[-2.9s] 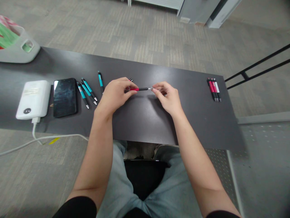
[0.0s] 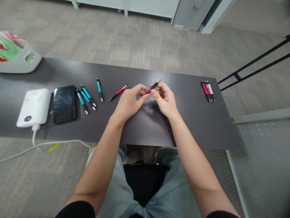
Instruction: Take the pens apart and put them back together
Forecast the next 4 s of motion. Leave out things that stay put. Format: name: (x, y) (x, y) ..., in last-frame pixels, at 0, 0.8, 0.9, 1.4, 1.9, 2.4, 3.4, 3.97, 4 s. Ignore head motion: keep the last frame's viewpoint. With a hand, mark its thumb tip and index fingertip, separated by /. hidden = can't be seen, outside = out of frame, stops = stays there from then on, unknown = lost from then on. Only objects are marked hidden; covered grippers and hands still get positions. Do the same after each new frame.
red pen with black grip: (150, 90) (169, 82) (181, 82) (207, 91) (202, 91) (202, 91) hidden (203, 92) (203, 92)
left hand: (149, 95)/(148, 94) (146, 94)/(142, 88) (149, 97)/(145, 92) (156, 102)/(151, 97) (157, 102)/(152, 99) (157, 102)/(152, 100) (118, 99)/(113, 94) (89, 91)/(85, 87) (90, 92)/(85, 87)
right hand: (149, 90)/(149, 88) (171, 85)/(176, 86) (181, 85)/(186, 86) (210, 94)/(207, 92) (204, 97)/(203, 94) (202, 98)/(204, 95) (191, 81)/(195, 86) (150, 92)/(151, 92) (149, 93)/(151, 92)

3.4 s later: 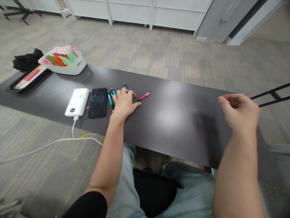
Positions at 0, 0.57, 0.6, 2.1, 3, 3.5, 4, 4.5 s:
teal pen (barrel): (126, 87) (126, 87) (126, 87) (125, 91) (134, 91) (183, 105) (201, 120) (201, 118)
black pen grip section: hidden hidden hidden hidden hidden (187, 104) (187, 110) (188, 109)
left hand: (139, 103)/(135, 98) (116, 94)/(113, 90) (117, 94)/(113, 90) (128, 91)/(127, 84) (134, 87)/(131, 79) (175, 99)/(170, 97) (199, 103)/(192, 106) (191, 99)/(188, 105)
right hand: (217, 96)/(221, 101) (171, 102)/(171, 101) (170, 102)/(171, 101) (161, 106)/(164, 103) (162, 109)/(163, 103) (179, 104)/(171, 102) (191, 109)/(175, 117) (184, 109)/(177, 106)

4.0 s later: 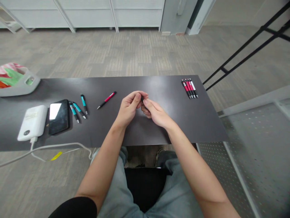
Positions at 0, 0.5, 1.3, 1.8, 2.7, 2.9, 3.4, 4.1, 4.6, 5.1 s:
teal pen (barrel): (146, 105) (150, 103) (140, 102) (135, 101) (137, 101) (139, 102) (138, 100) (145, 100) (144, 100) (133, 99)
black pen grip section: (142, 100) (147, 99) (138, 98) (135, 98) (135, 97) (136, 97) (135, 95) (141, 96) (140, 96) (132, 93)
left hand: (143, 91)/(147, 95) (141, 89)/(146, 96) (131, 90)/(137, 96) (127, 85)/(135, 93) (127, 84)/(134, 90) (131, 84)/(135, 89) (124, 83)/(128, 86) (125, 103)/(129, 100) (131, 102)/(130, 96) (132, 91)/(137, 93)
right hand: (142, 98)/(139, 109) (143, 100)/(139, 99) (137, 98)/(141, 108) (134, 99)/(137, 107) (135, 98)/(136, 103) (135, 100)/(139, 101) (136, 99)/(139, 101) (142, 100)/(145, 101) (140, 99)/(143, 102) (133, 98)/(133, 102)

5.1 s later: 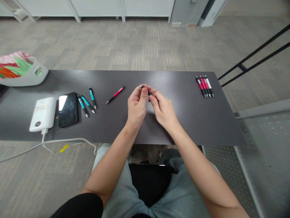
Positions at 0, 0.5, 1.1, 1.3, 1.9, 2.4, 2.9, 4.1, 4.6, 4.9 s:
teal pen (barrel): (153, 96) (151, 97) (151, 97) (150, 97) (154, 100) (162, 98) (163, 96) (168, 95) (167, 95) (163, 97)
black pen grip section: (145, 89) (145, 90) (144, 88) (143, 88) (140, 86) (140, 90) (142, 96) hidden hidden hidden
white ink refill: hidden hidden hidden hidden (148, 94) (154, 92) (156, 90) (161, 90) (160, 90) (156, 92)
small pen spring: hidden hidden hidden hidden hidden (153, 90) (154, 88) (149, 92) (148, 98) (148, 98)
left hand: (148, 86)/(150, 89) (149, 86)/(145, 89) (151, 90)/(146, 87) (150, 87)/(144, 87) (145, 83)/(140, 84) (143, 92)/(139, 88) (145, 98)/(143, 96) (147, 95)/(149, 93) (148, 100)/(150, 96) (158, 92)/(154, 91)
right hand: (147, 94)/(144, 98) (145, 94)/(148, 100) (142, 96)/(149, 97) (144, 92)/(148, 99) (144, 97)/(150, 98) (152, 94)/(154, 97) (155, 92)/(157, 95) (161, 93)/(161, 95) (160, 93)/(158, 95) (155, 94)/(155, 97)

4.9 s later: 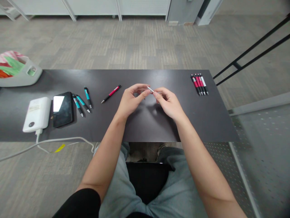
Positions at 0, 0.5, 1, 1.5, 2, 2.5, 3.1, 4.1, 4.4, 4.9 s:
teal pen (barrel): (159, 96) (159, 98) (162, 100) (162, 103) (163, 97) (161, 97) (166, 92) (166, 97) (165, 96) (167, 92)
white ink refill: (151, 90) (146, 89) (149, 91) (149, 100) stops
left hand: (153, 90)/(150, 89) (142, 76)/(140, 85) (136, 77)/(133, 81) (147, 97)/(148, 95) (153, 105)/(150, 97) (152, 104)/(152, 97) (146, 96)/(147, 94) (154, 99)/(154, 95) (152, 99)/(153, 99) (152, 93)/(152, 93)
right hand: (150, 92)/(150, 95) (151, 95)/(150, 98) (153, 98)/(154, 102) (153, 102)/(155, 104) (160, 98)/(158, 98) (159, 97)/(156, 97) (165, 95)/(162, 92) (173, 97)/(172, 99) (163, 99)/(165, 97) (167, 97)/(168, 95)

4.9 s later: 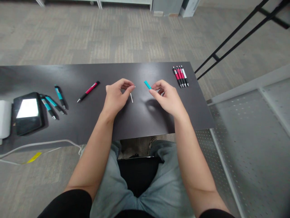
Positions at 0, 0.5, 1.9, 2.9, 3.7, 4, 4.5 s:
teal pen (barrel): (149, 86) (153, 88) (137, 86) (113, 92) (123, 92) stops
white ink refill: (131, 96) (131, 96) (131, 96) (141, 92) (137, 73) (132, 77) (124, 82)
left hand: (133, 88)/(133, 87) (136, 80)/(131, 81) (143, 87)/(138, 87) (117, 92)/(119, 88) (125, 93)/(127, 91) stops
right hand: (148, 90)/(150, 89) (150, 92)/(153, 89) (138, 96)/(139, 91) (144, 98)/(145, 98) (126, 81)/(137, 80) (121, 88)/(131, 85) (118, 80)/(131, 84)

